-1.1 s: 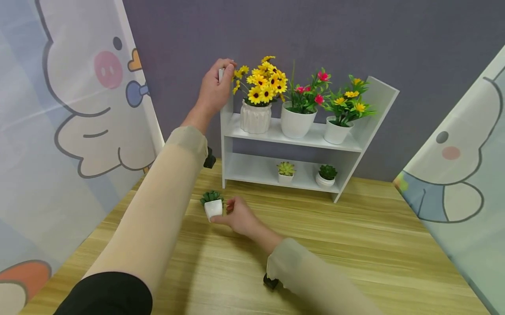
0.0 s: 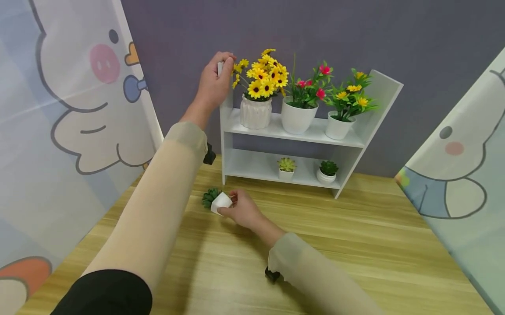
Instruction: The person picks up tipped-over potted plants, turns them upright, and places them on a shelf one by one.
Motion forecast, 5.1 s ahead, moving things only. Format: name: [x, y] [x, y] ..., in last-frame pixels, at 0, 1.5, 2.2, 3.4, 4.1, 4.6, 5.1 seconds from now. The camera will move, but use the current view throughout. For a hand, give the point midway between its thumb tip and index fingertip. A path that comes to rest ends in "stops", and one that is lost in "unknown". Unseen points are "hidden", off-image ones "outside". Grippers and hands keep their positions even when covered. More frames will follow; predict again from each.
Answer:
dark green succulent in a square white pot: [217, 201] [219, 202] [226, 203] [232, 203] [241, 185] [247, 171] [249, 165]
right hand: [220, 205] [219, 206] [230, 211] [233, 211] [243, 188] [253, 173] [253, 168]

